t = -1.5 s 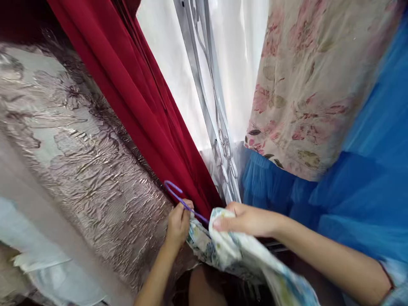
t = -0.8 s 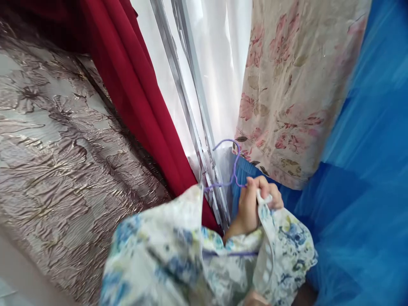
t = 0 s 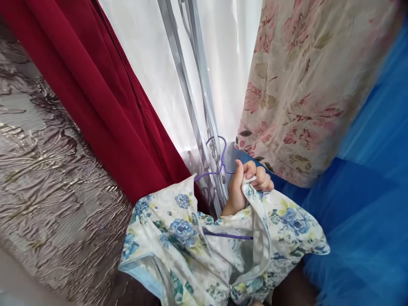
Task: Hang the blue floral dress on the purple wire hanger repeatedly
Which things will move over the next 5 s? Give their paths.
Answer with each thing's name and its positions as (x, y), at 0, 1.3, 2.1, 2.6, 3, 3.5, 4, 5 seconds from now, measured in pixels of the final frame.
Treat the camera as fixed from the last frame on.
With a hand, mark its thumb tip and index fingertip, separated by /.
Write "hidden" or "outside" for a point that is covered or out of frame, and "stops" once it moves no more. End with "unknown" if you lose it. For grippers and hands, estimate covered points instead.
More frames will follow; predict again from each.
blue floral dress: (214, 251) (227, 238) (218, 231) (225, 225) (218, 231) (219, 231) (229, 241) (243, 229)
purple wire hanger: (222, 187) (222, 174) stops
left hand: (240, 160)/(250, 181) (199, 275)/(200, 264) (223, 280)/(215, 271) (238, 279)/(242, 291) (237, 281)/(238, 292) (230, 269)/(228, 258) (223, 190)/(226, 191) (189, 234)/(191, 234)
right hand: (250, 184)/(261, 193) (233, 260)/(232, 255) (233, 263)/(239, 277) (238, 262)/(244, 280) (224, 208)/(224, 217) (229, 194)/(229, 202) (230, 198)/(235, 207) (256, 260)/(267, 270)

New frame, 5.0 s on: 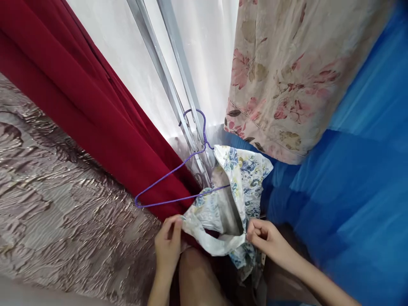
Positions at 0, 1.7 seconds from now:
blue floral dress: (233, 208) (253, 252)
left hand: (180, 219)/(182, 218) (199, 262)/(197, 271)
right hand: (246, 235)/(255, 242) (275, 210)/(275, 211)

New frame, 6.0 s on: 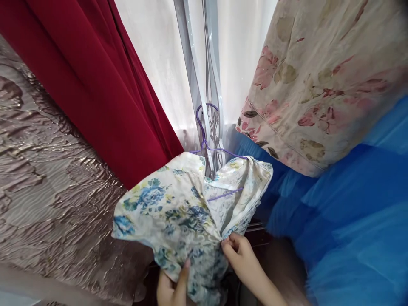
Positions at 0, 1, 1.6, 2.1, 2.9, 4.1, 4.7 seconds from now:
blue floral dress: (194, 221) (203, 215) (208, 236) (207, 235) (236, 229) (248, 236) (206, 227)
left hand: (182, 261)/(170, 255) (223, 267)/(225, 272) (202, 228)/(203, 214) (181, 166)/(185, 168) (198, 228)/(198, 237) (216, 280)/(212, 290) (115, 213)/(128, 206)
right hand: (222, 239)/(230, 252) (212, 201)/(214, 214) (214, 185)/(215, 196) (216, 199)/(220, 210) (236, 258)/(238, 264) (265, 145)/(261, 145) (246, 169)/(247, 173)

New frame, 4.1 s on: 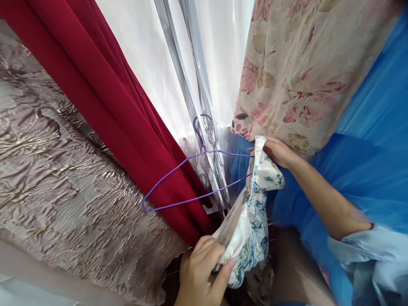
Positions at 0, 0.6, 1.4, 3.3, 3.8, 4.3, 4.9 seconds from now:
blue floral dress: (250, 223) (214, 219) (217, 217) hidden hidden (228, 216) (217, 209)
purple wire hanger: (203, 170) (203, 170) (203, 170) hidden hidden (221, 158) (221, 158)
left hand: (227, 260)/(224, 269) (135, 216)/(145, 210) (151, 189)/(154, 186) unknown
right hand: (257, 144)/(254, 144) (242, 166)/(244, 170) (259, 157)/(260, 165) unknown

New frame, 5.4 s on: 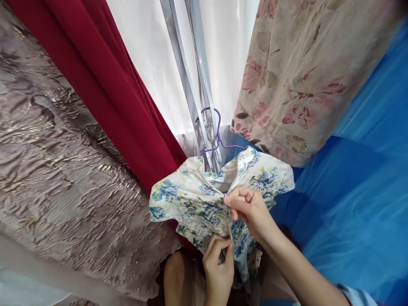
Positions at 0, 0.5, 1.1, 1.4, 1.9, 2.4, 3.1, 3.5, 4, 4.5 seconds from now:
blue floral dress: (218, 208) (218, 207) (223, 208) (213, 208) (238, 206) (247, 209) (266, 235) (247, 247) (210, 229) (215, 228)
left hand: (230, 244)/(234, 249) (231, 246)/(235, 246) (214, 163)/(215, 168) (147, 167)/(146, 166) (204, 226)/(206, 228) (253, 218)/(256, 223) (259, 232)/(251, 241) (203, 254)/(197, 262) (156, 195)/(162, 191) (159, 181)/(172, 181)
right hand: (224, 198)/(228, 205) (226, 173)/(227, 179) (223, 178)/(228, 186) (231, 208)/(239, 217) (238, 234)/(240, 230) (262, 236)/(242, 239) (275, 239)/(269, 239) (281, 201)/(277, 205) (245, 179)/(243, 186) (246, 192)/(250, 202)

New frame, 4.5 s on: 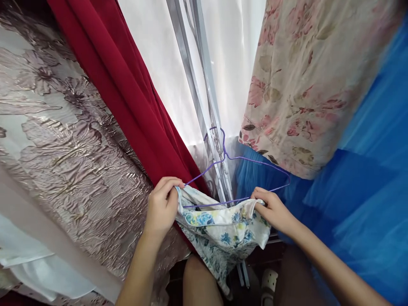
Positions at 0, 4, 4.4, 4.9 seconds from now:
blue floral dress: (222, 234) (206, 225) (209, 220) (214, 213)
left hand: (174, 188)/(184, 188) (196, 263)/(194, 254) (192, 254)/(174, 254) (232, 254)/(242, 252)
right hand: (253, 201)/(257, 211) (227, 235)/(226, 236) (228, 242)/(231, 250) (240, 255)/(245, 265)

